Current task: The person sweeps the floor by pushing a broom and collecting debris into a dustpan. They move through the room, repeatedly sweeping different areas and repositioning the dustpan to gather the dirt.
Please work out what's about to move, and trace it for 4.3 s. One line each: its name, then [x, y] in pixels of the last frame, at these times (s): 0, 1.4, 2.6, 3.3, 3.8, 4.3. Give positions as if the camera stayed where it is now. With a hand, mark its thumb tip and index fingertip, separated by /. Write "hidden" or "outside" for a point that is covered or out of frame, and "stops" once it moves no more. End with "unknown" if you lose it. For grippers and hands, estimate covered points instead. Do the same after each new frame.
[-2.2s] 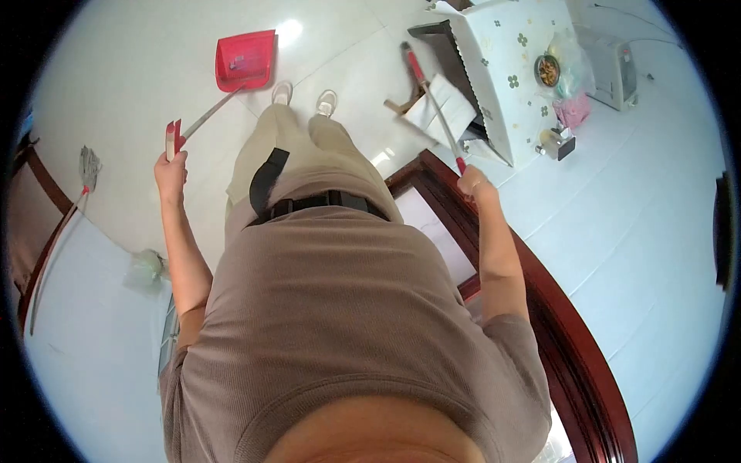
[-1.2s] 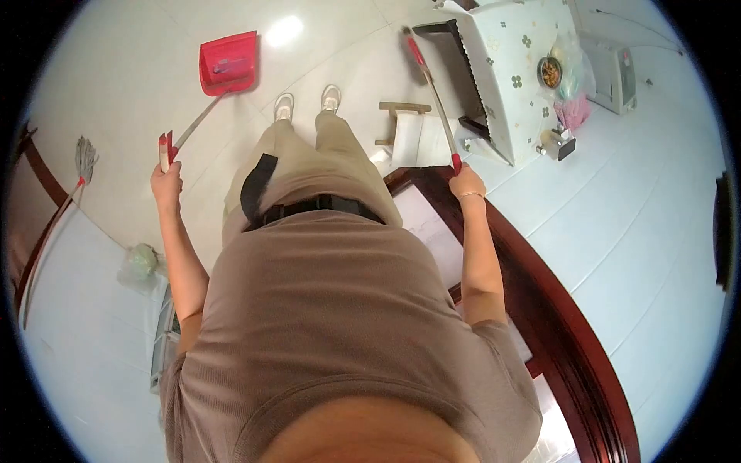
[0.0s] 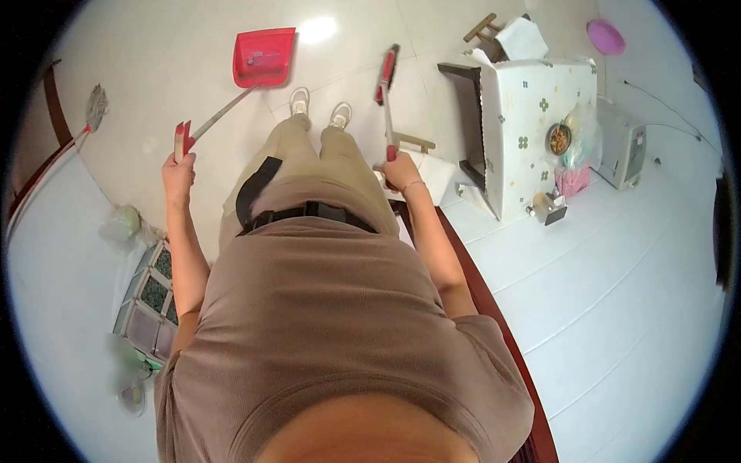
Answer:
red long-handled dustpan: [264, 59] outside outside outside outside outside
red broom with metal handle: [387, 74] outside hidden hidden hidden outside
left hand: [191, 150]/[190, 149] [243, 87]/[240, 87] outside outside outside outside
right hand: [389, 163]/[389, 163] [495, 37]/[492, 38] outside outside outside outside

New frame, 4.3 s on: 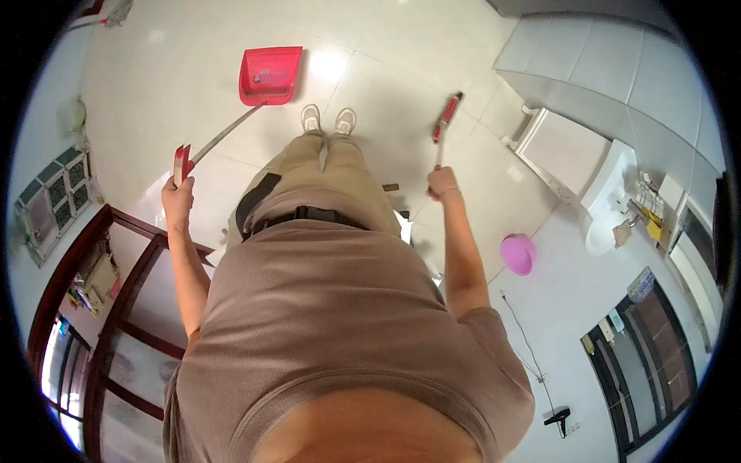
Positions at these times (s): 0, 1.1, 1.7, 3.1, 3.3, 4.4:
red long-handled dustpan: [270, 76] [212, 61] [209, 53] [205, 74] [201, 75] [245, 102]
red broom with metal handle: [447, 117] outside outside outside outside [191, 66]
left hand: [191, 174]/[190, 170] [193, 164]/[193, 163] [191, 158]/[191, 157] [233, 134]/[235, 139] [238, 134]/[242, 138] [313, 128]/[318, 130]
right hand: [430, 168]/[432, 174] [478, 19]/[480, 22] outside outside outside outside

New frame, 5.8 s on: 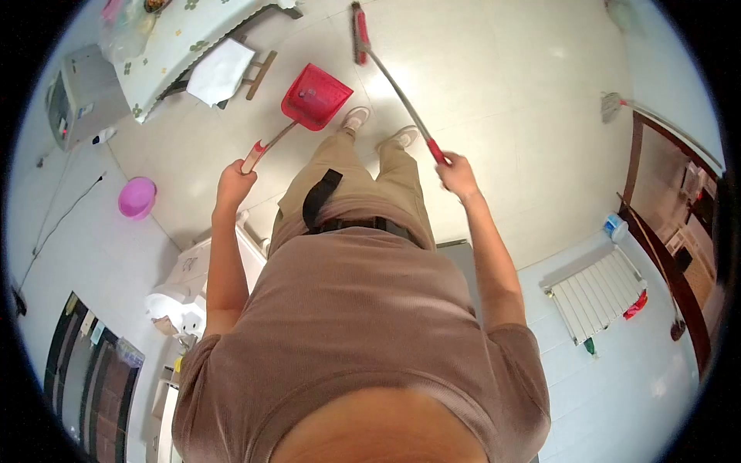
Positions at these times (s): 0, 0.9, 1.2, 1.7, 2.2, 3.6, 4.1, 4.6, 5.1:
red long-handled dustpan: [315, 97] [335, 86] [349, 78] [326, 86] [319, 95] [277, 119] [268, 117] [261, 127] [265, 142]
red broom with metal handle: [360, 34] [415, 95] [473, 129] [444, 135] [337, 85] [352, 62] [318, 75] [357, 70] [368, 112]
left hand: [251, 171]/[249, 167] [270, 139]/[267, 133] [284, 111]/[282, 103] [301, 91]/[300, 87] [307, 97]/[303, 91] [257, 133]/[258, 123] [254, 124]/[253, 119] [246, 135]/[245, 127] [248, 148]/[247, 141]
right hand: [440, 164]/[438, 153] [457, 231]/[452, 227] [463, 255]/[461, 254] [432, 204]/[433, 211] [428, 222]/[428, 210] [471, 168]/[471, 158] [411, 145]/[418, 142] [461, 183]/[461, 173] [409, 168]/[419, 173]

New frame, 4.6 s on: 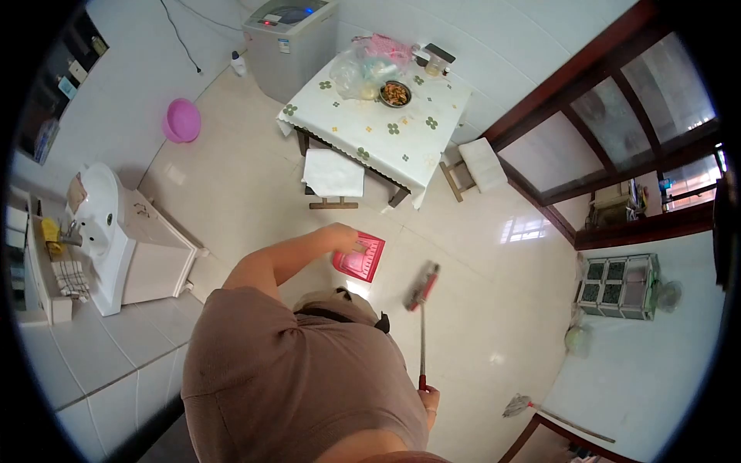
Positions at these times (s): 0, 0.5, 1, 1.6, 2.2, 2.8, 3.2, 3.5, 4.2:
red long-handled dustpan: [359, 257] [348, 265] [347, 263] [372, 272] [384, 301] [401, 359] [413, 406] [419, 434] [430, 452]
red broom with metal handle: [423, 287] [407, 313] [373, 258] [424, 332] [429, 329] [419, 438] [398, 462] [333, 456] outside
left hand: [348, 249]/[349, 244] [337, 254]/[339, 250] [335, 253]/[334, 248] [343, 250]/[345, 248] [353, 253]/[353, 248] [389, 322]/[391, 317] [428, 370]/[428, 365] [445, 408]/[446, 402] [463, 429]/[464, 425]
right hand: [420, 388]/[422, 383] [399, 360]/[399, 367] [393, 374]/[398, 372] [388, 372]/[389, 374] [369, 392]/[369, 386] outside [325, 459]/[321, 456] [287, 448]/[284, 445] outside

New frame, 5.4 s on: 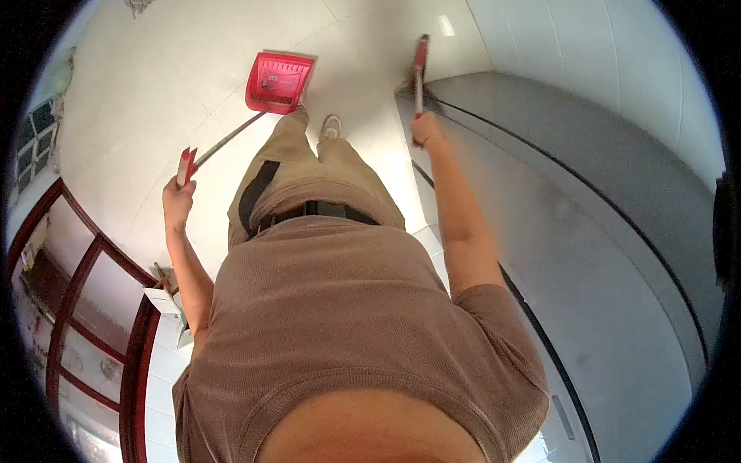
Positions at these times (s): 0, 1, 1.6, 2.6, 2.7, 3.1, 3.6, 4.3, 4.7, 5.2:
red long-handled dustpan: [278, 83] [267, 66] [250, 94] [221, 93] [220, 98] [224, 81] [226, 66] [197, 74] [177, 76] [159, 80]
red broom with metal handle: [420, 61] [475, 63] [346, 39] [284, 28] [273, 37] outside outside outside outside outside
left hand: [192, 179]/[191, 175] [212, 153]/[210, 154] [194, 176]/[194, 176] [194, 176]/[196, 178] [194, 177]/[196, 179] [199, 174]/[199, 176] [197, 172]/[199, 173] [165, 173]/[168, 174] [159, 169]/[163, 170] [151, 167]/[157, 166]
right hand: [413, 122]/[415, 125] [466, 93]/[464, 98] [393, 108]/[392, 112] [375, 84]/[379, 80] [387, 81]/[388, 76] [432, 11]/[435, 20] [369, 21]/[373, 22] outside outside outside

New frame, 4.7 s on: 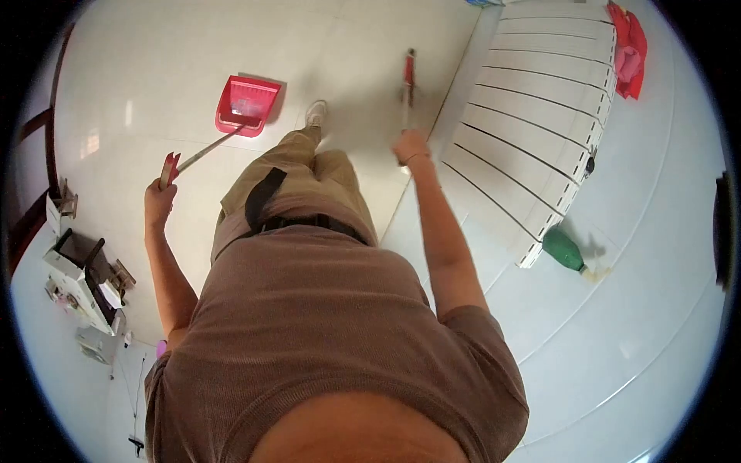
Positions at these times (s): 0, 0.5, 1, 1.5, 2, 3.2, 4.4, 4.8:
red long-handled dustpan: [247, 106] [232, 89] [206, 50] [167, 61] [138, 112] [95, 132] [42, 205] [64, 209]
red broom with metal handle: [409, 79] [330, 17] outside outside [123, 65] [97, 15] hidden [23, 206]
left hand: [170, 184]/[171, 183] [167, 178]/[169, 177] [151, 171]/[153, 173] [136, 173]/[139, 174] [146, 201]/[149, 200] [114, 199]/[122, 201] [55, 242]/[64, 242] [80, 226]/[89, 227]
right hand: [399, 143]/[404, 145] [427, 101]/[423, 101] outside/[464, 2] outside [206, 21]/[219, 23] outside unknown

